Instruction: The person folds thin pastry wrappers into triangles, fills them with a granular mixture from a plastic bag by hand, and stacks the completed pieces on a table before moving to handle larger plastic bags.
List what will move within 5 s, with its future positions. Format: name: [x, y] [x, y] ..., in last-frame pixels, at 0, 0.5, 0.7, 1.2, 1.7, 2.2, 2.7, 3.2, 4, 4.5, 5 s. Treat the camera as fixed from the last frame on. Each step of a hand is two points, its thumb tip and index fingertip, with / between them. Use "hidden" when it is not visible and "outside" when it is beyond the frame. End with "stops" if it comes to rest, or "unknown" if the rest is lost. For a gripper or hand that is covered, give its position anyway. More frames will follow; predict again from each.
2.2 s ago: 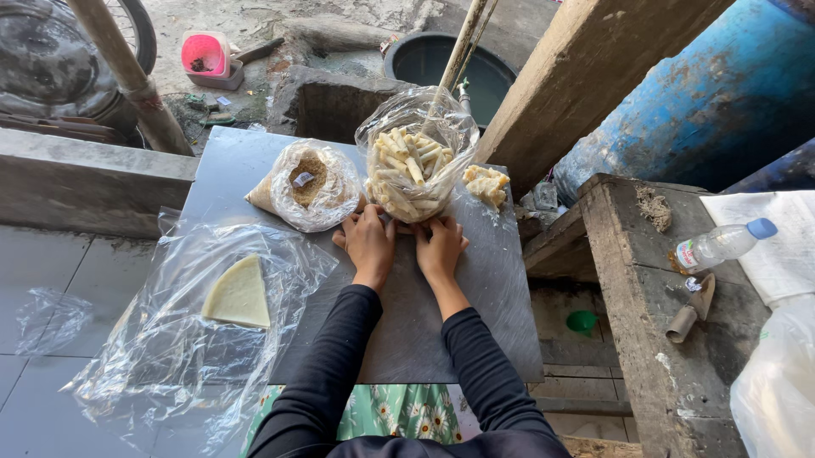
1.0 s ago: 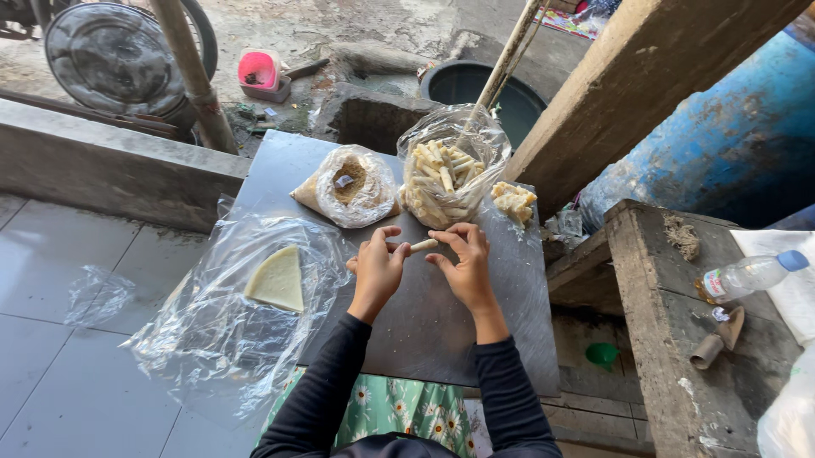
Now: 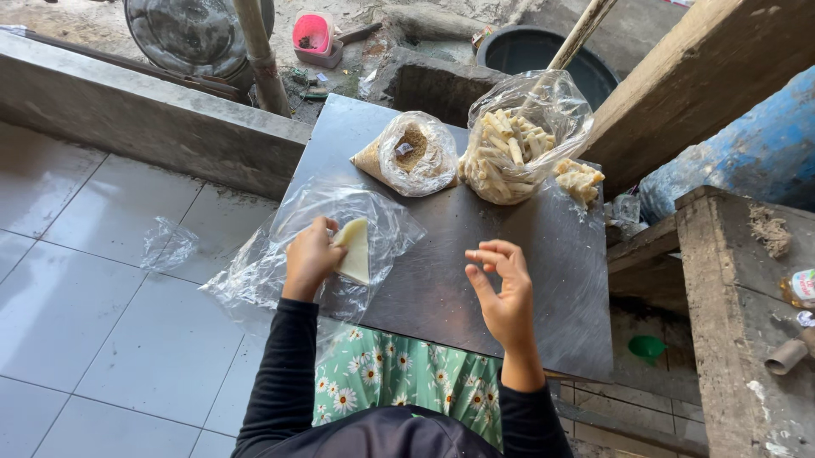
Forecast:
stack of triangular pastry wrappers: [353, 249] [367, 237] [430, 267] [461, 273] [426, 276] [427, 277] [442, 275] [449, 274] [450, 292] [424, 280] [432, 282]
thin triangular pastry wrapper: hidden hidden hidden hidden [490, 206] [484, 232] stops
thin triangular pastry wrapper: hidden hidden hidden hidden hidden hidden hidden hidden [465, 271] [480, 240] [482, 242]
left hand: [344, 249]/[331, 228] [368, 244]/[366, 228] [424, 269]/[437, 258] [438, 273]/[462, 267] [416, 279]/[424, 267] [417, 278]/[427, 267] [401, 271]/[439, 263] [442, 281]/[455, 269] [441, 286]/[454, 278] [411, 278]/[419, 269] [418, 280]/[428, 272]
right hand: [467, 268]/[468, 255] [446, 294]/[444, 276] [433, 300]/[441, 272] [462, 295]/[465, 290] [498, 223]/[500, 218] [486, 247]/[483, 243] [469, 270]/[478, 247] [457, 293]/[459, 291] [469, 275]/[466, 273] [485, 253]/[475, 245] [484, 262]/[476, 253]

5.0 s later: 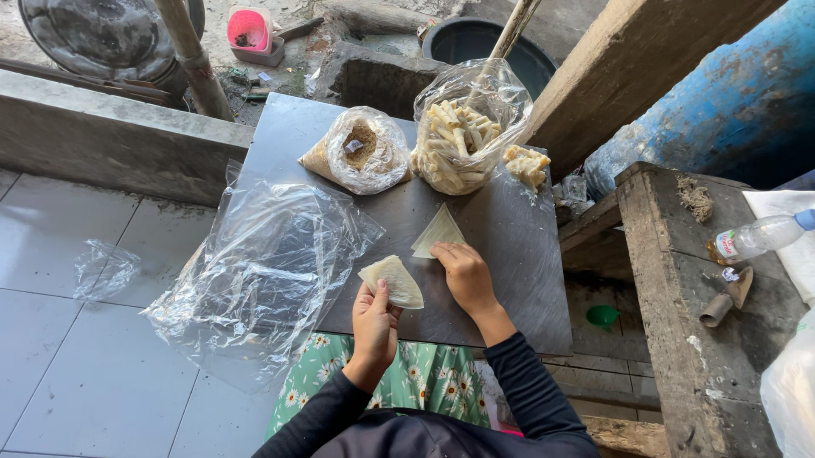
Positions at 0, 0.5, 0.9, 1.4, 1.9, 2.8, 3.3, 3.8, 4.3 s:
stack of triangular pastry wrappers: [393, 281] [405, 278] [419, 280] [415, 294] [397, 282] [410, 282] [419, 282] [407, 289] [406, 288]
thin triangular pastry wrapper: hidden hidden [424, 277] [440, 269] [437, 239] [444, 243] [445, 242] [445, 242] hidden
thin triangular pastry wrapper: hidden hidden hidden hidden hidden hidden [434, 277] [462, 234] [439, 245]
left hand: [380, 281]/[389, 271] [360, 280]/[401, 265] [415, 285]/[419, 269] [413, 284]/[410, 270] [385, 277]/[387, 264] [380, 274]/[397, 259] [421, 285]/[418, 259] [405, 281]/[401, 266] [404, 283]/[398, 268]
right hand: [443, 256]/[435, 248] [423, 284]/[432, 260] [434, 276]/[426, 274] [444, 265]/[440, 260] [445, 248]/[439, 246] [442, 269]/[437, 250] [437, 276]/[431, 275] [465, 237]/[466, 231] [454, 258]/[446, 254]

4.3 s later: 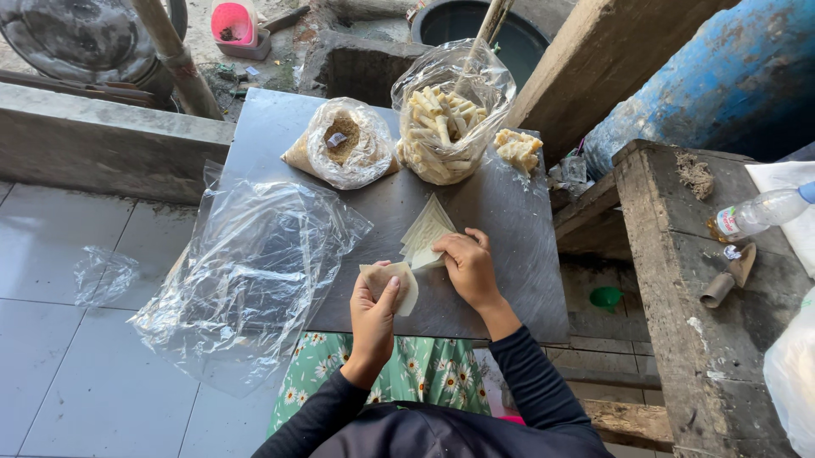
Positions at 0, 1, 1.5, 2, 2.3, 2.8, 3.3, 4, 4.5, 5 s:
stack of triangular pastry wrappers: [392, 285] [418, 280] [436, 249] stops
left hand: [394, 279]/[388, 264] [414, 273]/[415, 256] [427, 260]/[421, 242] [431, 270]/[415, 246] [425, 269]/[404, 237] [433, 266]/[410, 233] [437, 249]/[414, 218] stops
right hand: [445, 252]/[437, 248] [448, 282]/[440, 267] [452, 248]/[461, 228] [483, 236]/[487, 226] [550, 195]/[543, 171] [543, 197]/[527, 179] [468, 242]/[440, 230] [465, 238]/[438, 234] [466, 208]/[433, 204] [534, 188]/[514, 182]

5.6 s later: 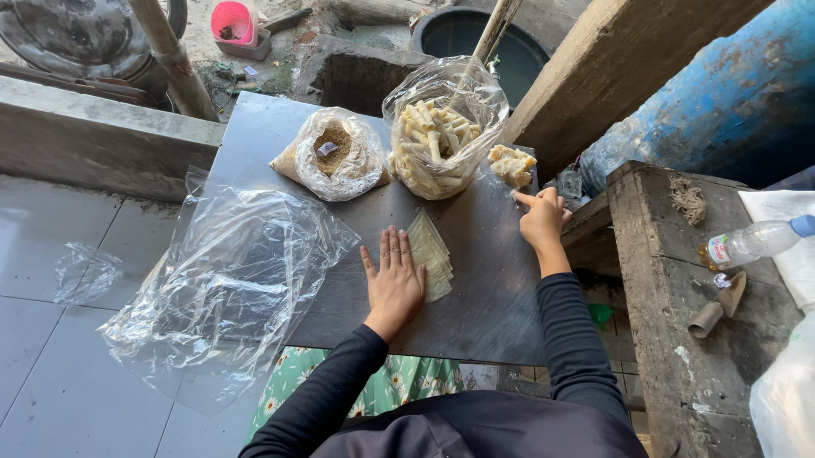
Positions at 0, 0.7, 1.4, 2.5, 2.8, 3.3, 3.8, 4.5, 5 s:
left hand: [421, 265]/[400, 233] [422, 266]/[400, 233] [421, 266]/[400, 234] [422, 267]/[399, 234] [424, 267]/[395, 233] [387, 306]/[369, 267] [375, 311]/[364, 274] [394, 299]/[388, 266] [396, 303]/[392, 270]
right hand: [535, 216]/[514, 196] [445, 228]/[424, 215] [449, 220]/[435, 204] [463, 273]/[435, 256] [445, 243]/[433, 235] [329, 145]/[317, 141] [331, 151]/[326, 148] [342, 145]/[339, 142] [351, 145]/[345, 144]

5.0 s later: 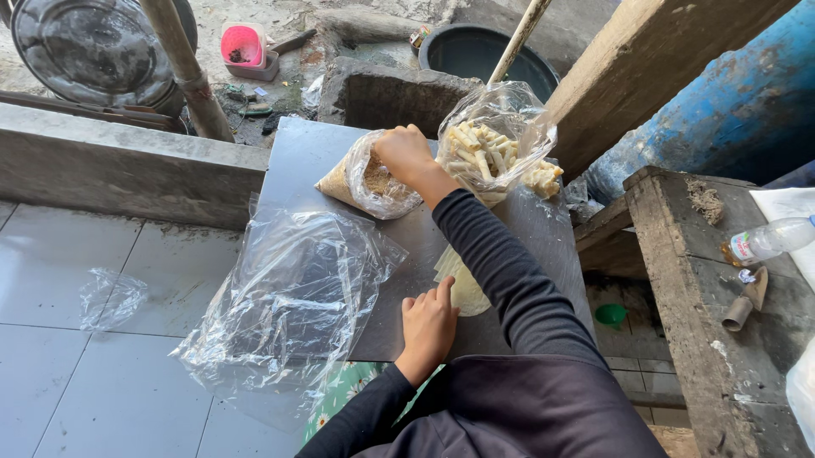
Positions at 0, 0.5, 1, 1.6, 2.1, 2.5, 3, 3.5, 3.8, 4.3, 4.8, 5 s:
small plastic scoop: [382, 165] [380, 166] [379, 166] [424, 211] [473, 291] [467, 294] [478, 294] [406, 188] [374, 168] stops
left hand: [456, 310]/[450, 279] [452, 305]/[450, 280] [452, 302]/[445, 286] [455, 304]/[449, 277] [457, 301]/[452, 275] [459, 300]/[454, 273] [464, 298]/[457, 273] [465, 301]/[460, 273] [468, 301]/[461, 274] [471, 303]/[469, 271] stops
right hand: [394, 160]/[389, 160] [386, 171]/[381, 168] [378, 168]/[382, 170] [434, 221]/[434, 220] [487, 291]/[486, 289] [488, 291]/[483, 293] [502, 292]/[503, 297] [428, 193]/[435, 191] [405, 171]/[402, 163] [495, 296]/[503, 288] [495, 294]/[500, 291] [495, 293]/[503, 285]

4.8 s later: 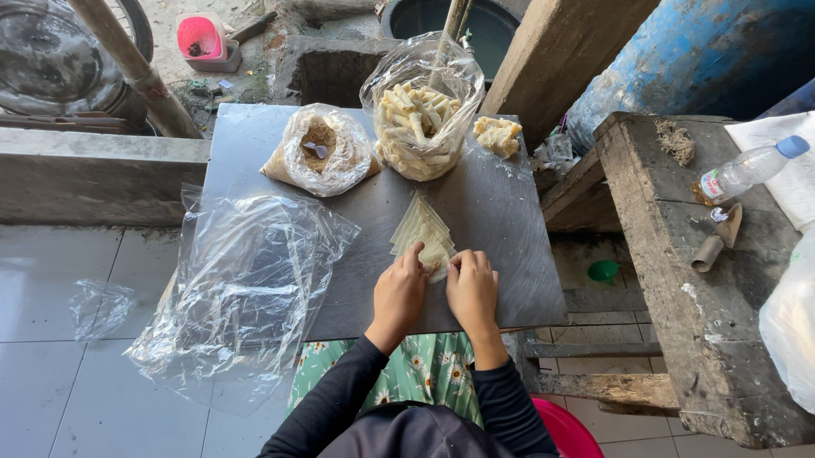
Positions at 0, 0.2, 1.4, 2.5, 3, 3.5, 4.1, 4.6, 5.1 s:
left hand: [425, 275]/[420, 244] [425, 275]/[420, 243] [425, 263]/[427, 243] [420, 252]/[422, 236] [418, 245]/[419, 230] [414, 240]/[414, 225] [418, 240]/[419, 227] [418, 239]/[418, 228] [413, 231]/[407, 220]
right hand: [451, 264]/[456, 261] [447, 263]/[454, 254] [435, 256]/[432, 252] [436, 263]/[438, 253] [433, 247]/[434, 241] [430, 239]/[433, 234] [434, 242]/[433, 236] [432, 239]/[432, 232] [426, 235]/[427, 229]

